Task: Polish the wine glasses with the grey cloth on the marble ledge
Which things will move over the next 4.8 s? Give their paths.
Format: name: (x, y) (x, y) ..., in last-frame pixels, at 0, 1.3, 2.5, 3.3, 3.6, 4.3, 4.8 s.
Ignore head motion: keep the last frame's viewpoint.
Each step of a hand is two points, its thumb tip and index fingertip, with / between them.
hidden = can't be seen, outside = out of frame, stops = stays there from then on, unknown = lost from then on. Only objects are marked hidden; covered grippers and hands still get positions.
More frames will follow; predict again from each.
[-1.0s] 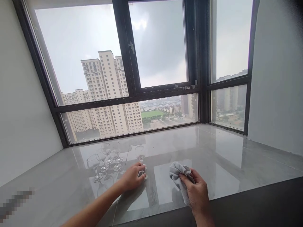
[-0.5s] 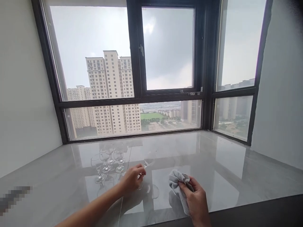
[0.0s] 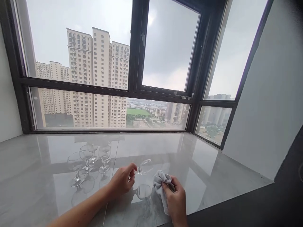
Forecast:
grey cloth: (162, 186) (147, 158) (140, 156) (154, 160) (154, 159) (151, 161) (148, 162)
clear wine glass: (143, 167) (138, 162) hidden (140, 160) (139, 158) (139, 157) (137, 162)
left hand: (132, 178)/(136, 173) (132, 165)/(132, 166) unknown
right hand: (163, 180)/(163, 178) (148, 156)/(149, 154) (142, 161)/(139, 156) (156, 161)/(159, 157) (157, 160)/(159, 158) (153, 160)/(154, 159) (148, 161)/(150, 159)

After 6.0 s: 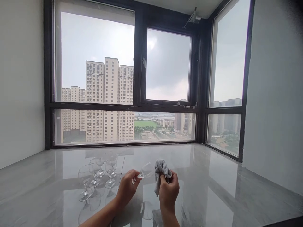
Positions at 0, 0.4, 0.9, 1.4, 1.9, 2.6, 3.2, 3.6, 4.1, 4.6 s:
grey cloth: (161, 172) (153, 176) (154, 176) (157, 176) (156, 175) (156, 175) (150, 177) (145, 178) (156, 176) (144, 181)
clear wine glass: (144, 172) (141, 175) (140, 175) (142, 171) (142, 167) (141, 164) stops
clear wine glass: (110, 173) (110, 173) (110, 173) (110, 173) (110, 173) (110, 172) (138, 175) (141, 182) (143, 178) (138, 176)
left hand: (140, 177)/(140, 179) (142, 178)/(138, 182) (140, 177)/(139, 181) (144, 191)/(147, 189) (144, 188)/(145, 180) (118, 166)/(108, 164) (140, 179)/(137, 169) (140, 195)/(142, 187) (143, 186)/(143, 171) (139, 172)/(137, 172)
right hand: (163, 172)/(165, 171) (154, 175)/(156, 175) (156, 175)/(157, 173) (159, 174)/(161, 173) (158, 174)/(160, 173) (157, 174)/(159, 174) (152, 176)/(153, 174) (148, 178)/(147, 176) (157, 175)/(159, 174) (144, 180)/(147, 169)

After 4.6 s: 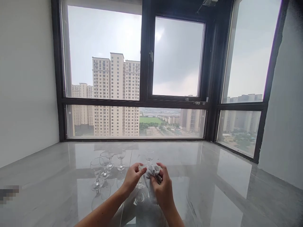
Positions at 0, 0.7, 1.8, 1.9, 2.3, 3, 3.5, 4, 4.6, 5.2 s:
grey cloth: (153, 176) (154, 175) (163, 171) (162, 171) (163, 171) (168, 171) (168, 172) (158, 171) (156, 172) (152, 175)
clear wine glass: (146, 170) (148, 177) (147, 173) (149, 173) (149, 173) (150, 168) stops
clear wine glass: (121, 160) (121, 160) (121, 160) (121, 160) (121, 160) (121, 160) (121, 160) (120, 158) (131, 153) (147, 164)
left hand: (147, 167)/(145, 167) (151, 173)/(150, 169) (151, 175)/(149, 165) (150, 177)/(148, 166) (144, 180)/(147, 182) (147, 189)/(156, 183) (147, 185)/(153, 181) (123, 162)/(124, 161) (133, 165)/(134, 162) (142, 172)/(141, 167)
right hand: (153, 175)/(156, 165) (156, 173)/(156, 170) (166, 171)/(167, 169) (166, 171)/(167, 169) (167, 171)/(168, 168) (171, 170)/(173, 168) (170, 170)/(173, 168) (162, 172)/(164, 168) (160, 173)/(161, 169) (155, 175)/(155, 171)

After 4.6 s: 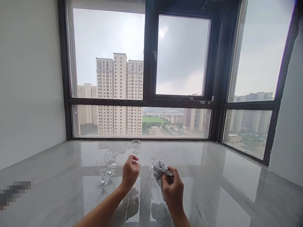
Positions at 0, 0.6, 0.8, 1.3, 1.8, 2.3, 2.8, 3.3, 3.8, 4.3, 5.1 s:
grey cloth: (160, 172) (157, 174) (157, 173) (175, 172) (164, 178) (178, 175) (177, 175) (179, 177) (178, 175) (143, 185) (155, 183)
clear wine glass: (136, 152) (151, 164) (154, 172) (162, 176) (153, 168) (154, 175) (158, 182) stops
clear wine glass: (102, 173) (102, 173) (102, 173) (102, 173) (102, 173) (102, 173) (102, 173) (102, 173) (110, 165) (135, 182) (141, 187)
left hand: (137, 164)/(138, 161) (146, 171)/(145, 167) (149, 179)/(151, 173) (152, 182)/(155, 175) (156, 177)/(154, 175) (163, 184)/(159, 182) (161, 183)/(160, 182) (131, 166)/(130, 163) (118, 167)/(109, 160) (140, 188)/(140, 174) (144, 197)/(141, 178)
right hand: (164, 172)/(165, 169) (160, 174)/(159, 171) (162, 175)/(160, 172) (176, 170)/(177, 167) (163, 173)/(164, 171) (181, 172)/(184, 171) (181, 172)/(183, 170) (182, 175)/(185, 173) (182, 175)/(185, 173) (147, 193)/(144, 187) (158, 183)/(156, 180)

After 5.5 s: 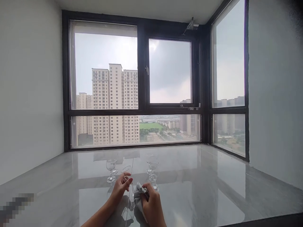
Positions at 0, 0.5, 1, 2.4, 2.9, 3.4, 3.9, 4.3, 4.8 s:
grey cloth: (140, 195) (161, 186) (158, 187) (142, 190) (151, 186) (139, 196) (147, 189) stops
clear wine glass: (127, 177) (138, 170) (141, 164) stops
clear wine glass: (110, 171) (110, 171) (110, 171) (136, 191) (136, 184) (131, 174) (133, 176) (133, 176) (139, 172)
left hand: (132, 177)/(131, 176) (142, 168)/(138, 166) (137, 166)/(134, 162) (138, 198)/(142, 187) (135, 190)/(135, 178) (131, 176)/(132, 174) (133, 176)/(132, 172) (134, 176)/(132, 176) (138, 190)/(139, 190)
right hand: (143, 193)/(141, 190) (163, 185)/(165, 183) (162, 186)/(163, 183) (149, 192)/(145, 186) (154, 188)/(154, 183) (146, 197)/(144, 192) (151, 190)/(151, 186) stops

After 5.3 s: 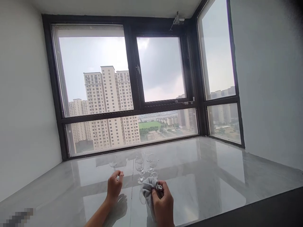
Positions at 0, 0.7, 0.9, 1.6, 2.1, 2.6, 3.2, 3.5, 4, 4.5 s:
clear wine glass: (114, 167) (114, 168) (116, 168) (126, 170) (141, 189) (138, 182) (137, 187) (138, 187) (133, 180) (118, 169)
left hand: (123, 173)/(125, 177) (121, 176)/(120, 172) (119, 174)/(118, 175) (125, 176)/(126, 180) (137, 190)/(136, 197) (138, 186)/(137, 191) (141, 186)/(138, 195) (142, 187)/(138, 195) (134, 186)/(134, 189) (119, 177)/(119, 178)

